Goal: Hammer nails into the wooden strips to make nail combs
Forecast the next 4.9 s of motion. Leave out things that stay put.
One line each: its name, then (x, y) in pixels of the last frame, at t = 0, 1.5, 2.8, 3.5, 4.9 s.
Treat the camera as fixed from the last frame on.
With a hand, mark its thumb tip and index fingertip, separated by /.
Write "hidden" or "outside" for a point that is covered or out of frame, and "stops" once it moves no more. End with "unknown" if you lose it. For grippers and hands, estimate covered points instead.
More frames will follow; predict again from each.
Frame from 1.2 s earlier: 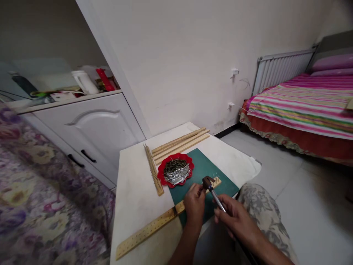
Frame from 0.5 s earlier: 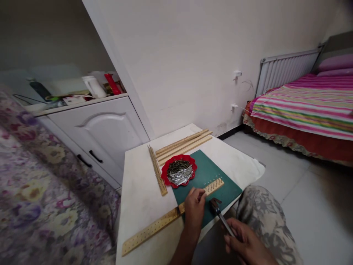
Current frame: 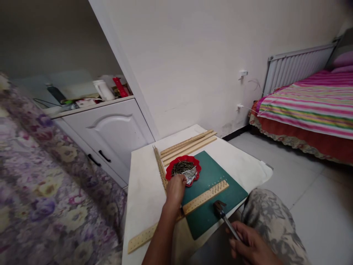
claw hammer with metal shaft: (229, 225) (231, 225) (242, 220) (239, 219) (225, 223)
thin silver nail: hidden (193, 177) (209, 203) (205, 191) (206, 193)
left hand: (184, 183)/(186, 184) (192, 184)/(194, 186) (211, 204)/(212, 208) (205, 189)/(208, 192) (204, 193)/(207, 194)
right hand: (228, 239)/(229, 240) (228, 237)/(227, 234) (235, 222)/(234, 219) (233, 224)/(233, 221) (221, 233)/(221, 233)

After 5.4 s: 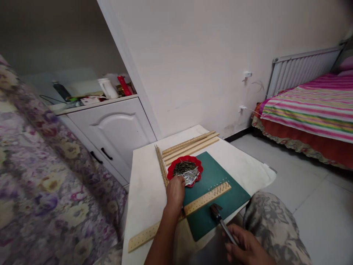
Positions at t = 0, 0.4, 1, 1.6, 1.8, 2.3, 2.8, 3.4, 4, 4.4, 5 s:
claw hammer with metal shaft: (227, 232) (227, 231) (226, 231) (227, 231) (232, 224) (244, 224) (248, 226) (243, 226) (239, 219) (227, 211) (233, 225)
thin silver nail: hidden hidden hidden hidden (196, 179) (231, 237) (234, 230) (210, 194) (211, 193) (210, 196) (208, 197)
left hand: (183, 184)/(185, 185) (185, 184)/(185, 185) (187, 184)/(188, 185) (188, 179)/(189, 180) (197, 192)/(198, 194) (229, 242)/(234, 242) (228, 227)/(229, 229) (210, 195)/(212, 197) (211, 194)/(214, 197) (209, 196)/(212, 200) (208, 198)/(211, 199)
right hand: (224, 245)/(224, 245) (224, 247)/(223, 242) (225, 245)/(223, 241) (224, 247)/(223, 242) (228, 235)/(226, 230) (239, 235)/(238, 227) (242, 229)/(240, 224) (236, 232)/(236, 229) (234, 224)/(231, 221) (223, 216)/(222, 216) (229, 231)/(229, 232)

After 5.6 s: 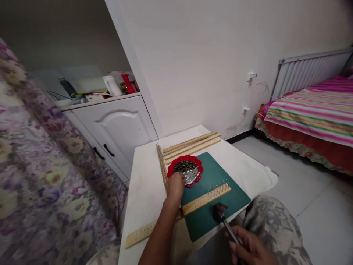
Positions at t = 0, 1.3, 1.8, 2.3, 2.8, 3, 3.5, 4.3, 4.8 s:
claw hammer with metal shaft: (231, 231) (239, 226) (239, 226) (233, 234) (233, 233) (232, 232) (218, 211) (226, 235) (227, 234)
thin silver nail: hidden (227, 238) (208, 214) (204, 195) (205, 194) (206, 194) (205, 196) (204, 195) hidden
left hand: (183, 181)/(184, 181) (230, 241)/(232, 245) (208, 210)/(210, 214) (203, 194)/(207, 196) (204, 194)/(206, 196) (205, 194)/(207, 196) (203, 197)/(205, 199) (202, 197)/(205, 196) (184, 182)/(185, 183)
right hand: (229, 240)/(228, 243) (234, 235)/(233, 231) (232, 232)/(231, 229) (227, 239)/(227, 239) (227, 239)/(226, 237) (228, 239)/(225, 236) (212, 214)/(211, 212) (223, 243)/(223, 245) (223, 244)/(222, 248)

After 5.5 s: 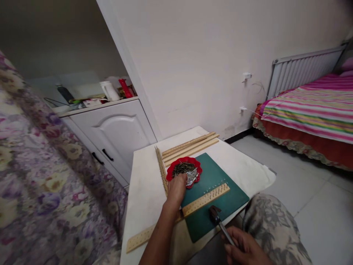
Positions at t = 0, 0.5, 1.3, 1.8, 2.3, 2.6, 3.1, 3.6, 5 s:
claw hammer with metal shaft: (226, 233) (234, 223) (238, 226) (239, 225) (239, 224) (229, 221) (221, 215) (227, 221) hidden
thin silver nail: hidden hidden (224, 229) (204, 200) (205, 198) (207, 197) (207, 198) (208, 197) hidden
left hand: (186, 181)/(187, 183) (212, 227)/(216, 232) (215, 224)/(215, 225) (204, 199)/(208, 201) (205, 198)/(208, 199) (206, 198)/(209, 200) (205, 200)/(208, 202) (206, 199)/(209, 200) (182, 183)/(185, 185)
right hand: (223, 246)/(223, 249) (228, 233)/(229, 228) (232, 228)/(231, 224) (232, 229)/(231, 226) (233, 230)/(231, 226) (224, 228)/(225, 224) (217, 223)/(218, 224) (222, 231)/(222, 228) unknown

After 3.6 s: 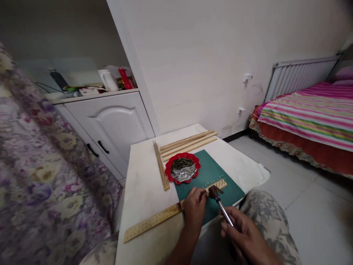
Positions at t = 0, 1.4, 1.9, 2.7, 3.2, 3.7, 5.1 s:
claw hammer with metal shaft: (225, 213) hidden hidden (236, 217) (240, 214) (237, 219) (211, 202)
thin silver nail: hidden hidden hidden (224, 228) (226, 220) (199, 189) (198, 191)
left hand: (204, 193)/(207, 194) (181, 177)/(183, 179) (180, 176)/(184, 179) (218, 233)/(224, 232) (221, 217)/(220, 219) (199, 189)/(201, 192) (197, 193)/(200, 195)

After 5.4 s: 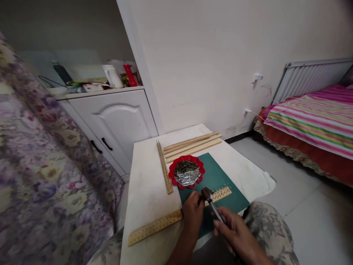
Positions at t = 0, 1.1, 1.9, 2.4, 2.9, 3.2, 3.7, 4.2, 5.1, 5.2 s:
claw hammer with metal shaft: (217, 214) hidden hidden (238, 220) (239, 220) (237, 220) (239, 222) (238, 221) (223, 219) (222, 220)
thin silver nail: hidden hidden (177, 176) (217, 219) (224, 228) (225, 227) (204, 202) stops
left hand: (202, 199)/(205, 203) (177, 180)/(180, 181) (180, 183)/(181, 184) (207, 221)/(207, 226) (218, 229)/(219, 233) (222, 224)/(220, 225) (205, 201)/(206, 205) (205, 200)/(206, 203) (205, 203)/(208, 206) (204, 204)/(207, 208)

